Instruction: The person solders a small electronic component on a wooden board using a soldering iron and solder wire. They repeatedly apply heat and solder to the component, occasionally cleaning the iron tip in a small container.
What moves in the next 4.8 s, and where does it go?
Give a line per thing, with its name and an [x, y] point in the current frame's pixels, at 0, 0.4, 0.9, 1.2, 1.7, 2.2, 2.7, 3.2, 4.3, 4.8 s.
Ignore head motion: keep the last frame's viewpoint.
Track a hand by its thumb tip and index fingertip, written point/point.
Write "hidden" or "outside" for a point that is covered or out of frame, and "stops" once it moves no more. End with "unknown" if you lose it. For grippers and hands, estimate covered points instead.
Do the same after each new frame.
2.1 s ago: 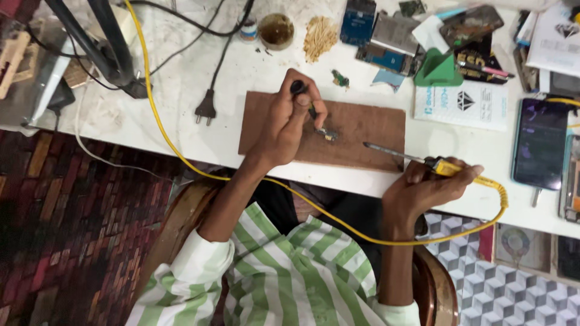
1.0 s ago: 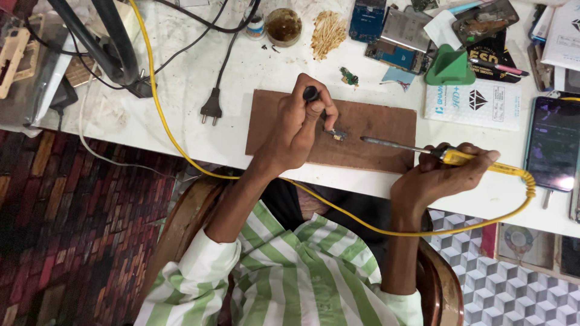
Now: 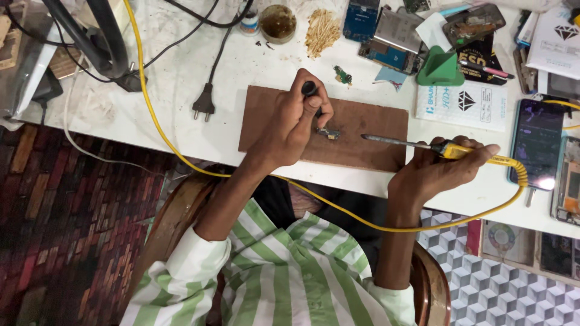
yellow soldering iron: [454, 151] [433, 151] [427, 151] [426, 148] [425, 148] [423, 150] [422, 153] [427, 150] [416, 156] [403, 157]
right hand: [491, 154]/[459, 145] [476, 150]/[445, 149] [468, 148]/[441, 150] [467, 144]/[438, 150] [467, 144]/[437, 148] [466, 145]/[437, 148] [461, 150]/[433, 156] [469, 148]/[441, 149] [454, 147]/[428, 155] [410, 138]/[403, 158]

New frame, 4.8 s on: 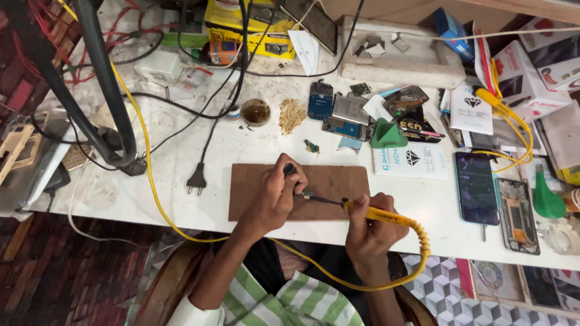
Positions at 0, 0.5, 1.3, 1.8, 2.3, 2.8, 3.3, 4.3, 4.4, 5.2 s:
yellow soldering iron: [361, 210] [349, 211] [388, 205] [387, 196] [386, 197] [386, 196] [374, 210] [350, 209] [353, 203] [361, 192]
right hand: [362, 194]/[361, 211] [359, 209]/[354, 205] [412, 200]/[399, 200] [409, 193]/[397, 195] [412, 192]/[398, 194] [409, 190]/[395, 194] [394, 201]/[387, 206] [343, 197]/[347, 203] [344, 192]/[350, 204] [351, 182]/[359, 190]

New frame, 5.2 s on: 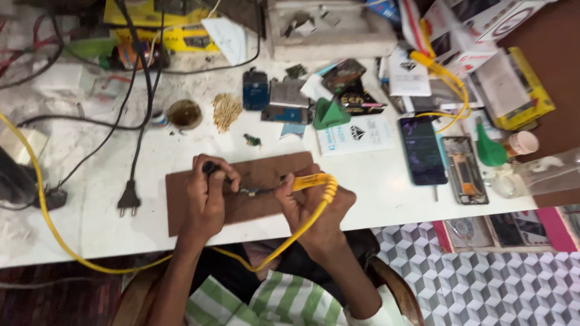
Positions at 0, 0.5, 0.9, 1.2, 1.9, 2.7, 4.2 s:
yellow soldering iron: [297, 183] [304, 181] [298, 179] [301, 179] [304, 114] [230, 115] [347, 187]
left hand: [221, 166]/[226, 169] [228, 163]/[235, 146] [221, 165]/[232, 146] [220, 165]/[230, 144] [216, 160]/[229, 149] [209, 172]/[229, 157] [210, 164]/[223, 155]
right hand: [285, 175]/[294, 181] [288, 174]/[296, 180] [282, 173]/[290, 170] [293, 177]/[294, 174] [315, 118]/[311, 107] [236, 123]/[232, 108] [371, 184]/[356, 187]

